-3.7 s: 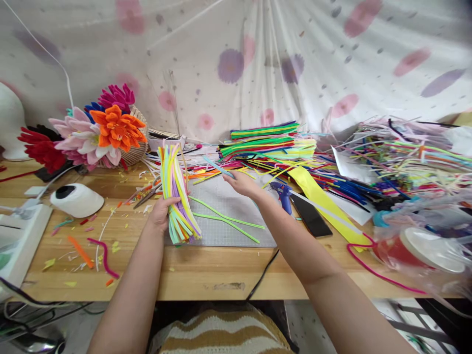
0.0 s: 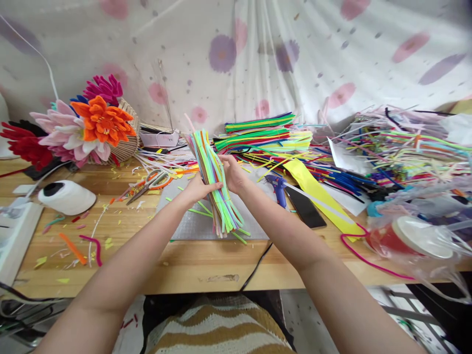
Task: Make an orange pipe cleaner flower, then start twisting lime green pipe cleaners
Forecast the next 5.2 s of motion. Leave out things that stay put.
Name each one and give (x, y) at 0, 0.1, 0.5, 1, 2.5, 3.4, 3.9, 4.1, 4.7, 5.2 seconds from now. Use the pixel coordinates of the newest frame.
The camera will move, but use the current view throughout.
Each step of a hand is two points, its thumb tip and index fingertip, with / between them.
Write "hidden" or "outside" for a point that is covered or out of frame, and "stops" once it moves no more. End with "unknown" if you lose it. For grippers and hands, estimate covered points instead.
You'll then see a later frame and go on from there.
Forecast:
pastel multicolored pipe cleaner bundle: (213, 183) (215, 184) (216, 185) (218, 185) (224, 177) (228, 176) (236, 159) (241, 161) (225, 179) (219, 190)
small bunch of lime green pipe cleaners: hidden hidden hidden hidden hidden (213, 175) (151, 181) (149, 189) (154, 185) (144, 174)
left hand: (225, 186)/(218, 174) (225, 188)/(218, 174) (217, 189)/(217, 180) (216, 176)/(210, 175) (220, 163)/(218, 166) (212, 167)/(215, 168) (155, 170)/(157, 167) (156, 174)/(157, 178) (175, 175)/(164, 179) (155, 164)/(153, 171)
right hand: (210, 161)/(204, 170) (208, 168)/(208, 163) (221, 179)/(215, 166) (217, 178)/(216, 165) (217, 161)/(222, 152) (224, 164)/(231, 157) (238, 148)/(243, 144) (238, 150)/(240, 145) (212, 179)/(219, 156) (211, 187)/(215, 166)

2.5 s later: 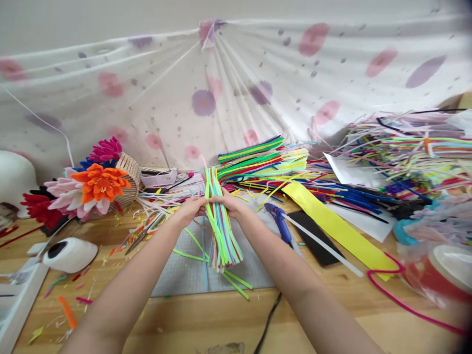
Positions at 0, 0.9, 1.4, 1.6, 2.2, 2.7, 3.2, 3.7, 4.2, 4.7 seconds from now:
pastel multicolored pipe cleaner bundle: (218, 216) (224, 212) (229, 195) (233, 197) (222, 216) (218, 226) (242, 200) (235, 218) (205, 235) (178, 234)
small bunch of lime green pipe cleaners: hidden (202, 222) (143, 233) (142, 242) (146, 237) (138, 226) (200, 243) (190, 226) (200, 226) (200, 226)
left hand: (211, 202)/(211, 205) (203, 208)/(206, 209) (149, 219)/(150, 217) (150, 223)/(150, 227) (168, 221)/(157, 228) (147, 214)/(147, 220) (207, 251)/(209, 240) (206, 219)/(203, 209) (213, 233)/(216, 224) (181, 226)/(187, 222)
right hand: (208, 202)/(214, 189) (218, 200)/(224, 192) (229, 183)/(234, 178) (228, 186)/(231, 181) (208, 218)/(213, 191) (209, 225)/(212, 201) (229, 193)/(229, 187) (225, 206)/(222, 207) (200, 217)/(200, 208) (188, 257)/(190, 232)

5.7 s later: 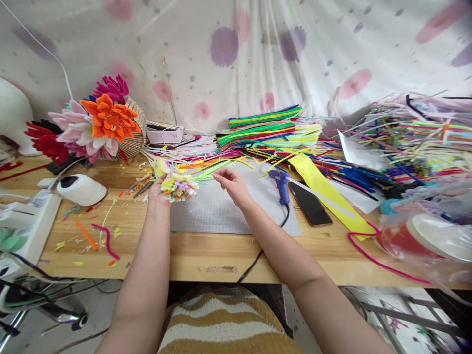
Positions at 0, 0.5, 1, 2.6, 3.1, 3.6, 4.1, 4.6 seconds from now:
pastel multicolored pipe cleaner bundle: hidden hidden (168, 186) (128, 181) (127, 194) (143, 190) (157, 185) (156, 186)
right hand: (211, 176)/(212, 177) (206, 196)/(205, 197) (201, 195)/(198, 180) (247, 169)/(249, 170) (247, 165)/(248, 169) (190, 191)/(192, 192) (189, 199)/(186, 198) (186, 199)/(189, 199)

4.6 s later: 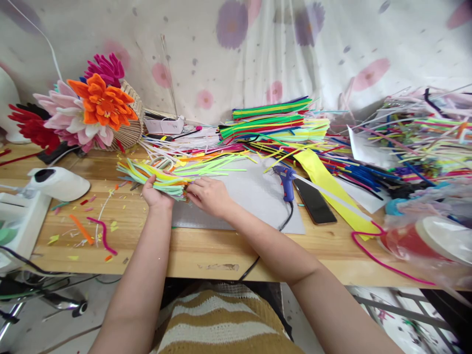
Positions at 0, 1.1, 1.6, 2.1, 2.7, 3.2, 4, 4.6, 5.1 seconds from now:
pastel multicolored pipe cleaner bundle: (155, 179) (125, 180) hidden hidden (199, 173) (201, 181) (207, 175) (198, 161) (194, 167)
left hand: (153, 173)/(161, 166) (110, 169)/(119, 162) unknown
right hand: (187, 194)/(190, 194) (260, 166)/(264, 170) (256, 166)/(261, 168) (239, 153)/(241, 159) (201, 193)/(196, 163) (206, 207)/(195, 179) (198, 183)/(198, 175) (240, 135)/(243, 130) (246, 129)/(246, 125)

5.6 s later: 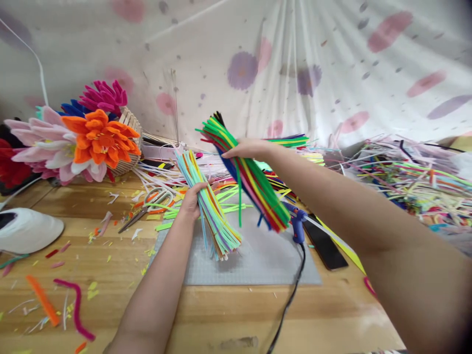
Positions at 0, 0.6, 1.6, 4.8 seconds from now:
pastel multicolored pipe cleaner bundle: (206, 204) (199, 210) (184, 232) (262, 145)
green, red and blue pipe cleaner bundle: (245, 171) (215, 210) (201, 224) (235, 148)
left hand: (209, 185)/(211, 181) (206, 193)/(207, 186) (191, 201)/(187, 195) (249, 147)/(248, 137)
right hand: (222, 157)/(227, 155) (201, 183)/(201, 179) (188, 215)/(187, 198) unknown

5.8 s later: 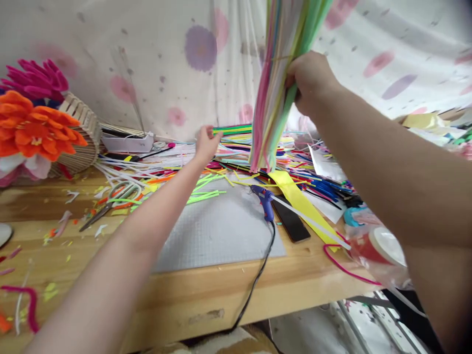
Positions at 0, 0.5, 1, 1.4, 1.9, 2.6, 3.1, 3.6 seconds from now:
pink, white and green pipe cleaner bundle: (284, 69) (184, 188) (176, 201) (181, 200) (217, 172) (224, 162) (255, 139) (203, 138)
lime green pipe cleaner strand: hidden hidden hidden hidden (206, 177) (210, 173) (179, 197) (178, 197)
left hand: (223, 133)/(216, 127) (191, 199)/(188, 189) (176, 202)/(171, 198) (178, 197)/(169, 197) (202, 228)/(197, 229) (186, 217)/(186, 220) (136, 234)/(134, 238) (149, 214)/(151, 206)
right hand: (275, 85)/(273, 79) (180, 177)/(179, 172) (185, 214)/(179, 201) (183, 217)/(183, 194) (208, 191)/(215, 175) (212, 182)/(223, 166) (234, 151)/(247, 143) (206, 173)/(214, 145)

